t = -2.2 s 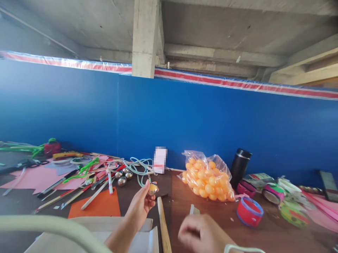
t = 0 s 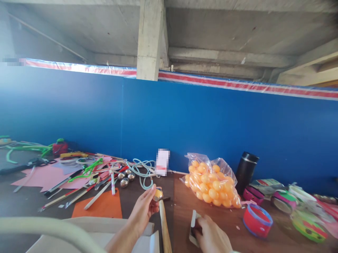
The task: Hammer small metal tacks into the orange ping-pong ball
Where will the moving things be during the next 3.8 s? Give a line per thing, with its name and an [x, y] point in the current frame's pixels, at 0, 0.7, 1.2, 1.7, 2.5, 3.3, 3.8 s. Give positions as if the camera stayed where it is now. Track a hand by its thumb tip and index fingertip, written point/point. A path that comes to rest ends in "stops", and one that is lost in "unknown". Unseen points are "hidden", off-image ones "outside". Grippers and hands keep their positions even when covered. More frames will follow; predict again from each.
orange ping-pong ball studded with metal tacks: [158, 195] [158, 194] [158, 194] [177, 221] [178, 233] [176, 224] [173, 212]
small metal tack: hidden hidden [199, 210] [189, 213] [186, 213] [187, 212] [188, 215]
left hand: [155, 189]/[160, 189] [156, 189]/[160, 190] [156, 188]/[161, 188] [176, 210]/[182, 209] [183, 227]/[189, 215] [177, 212]/[183, 211] [170, 201]/[178, 201]
right hand: [200, 230]/[196, 230] [200, 227]/[196, 228] [201, 211]/[201, 218] [190, 212]/[192, 222] [188, 213]/[188, 219] [189, 210]/[189, 218] [192, 212]/[192, 216]

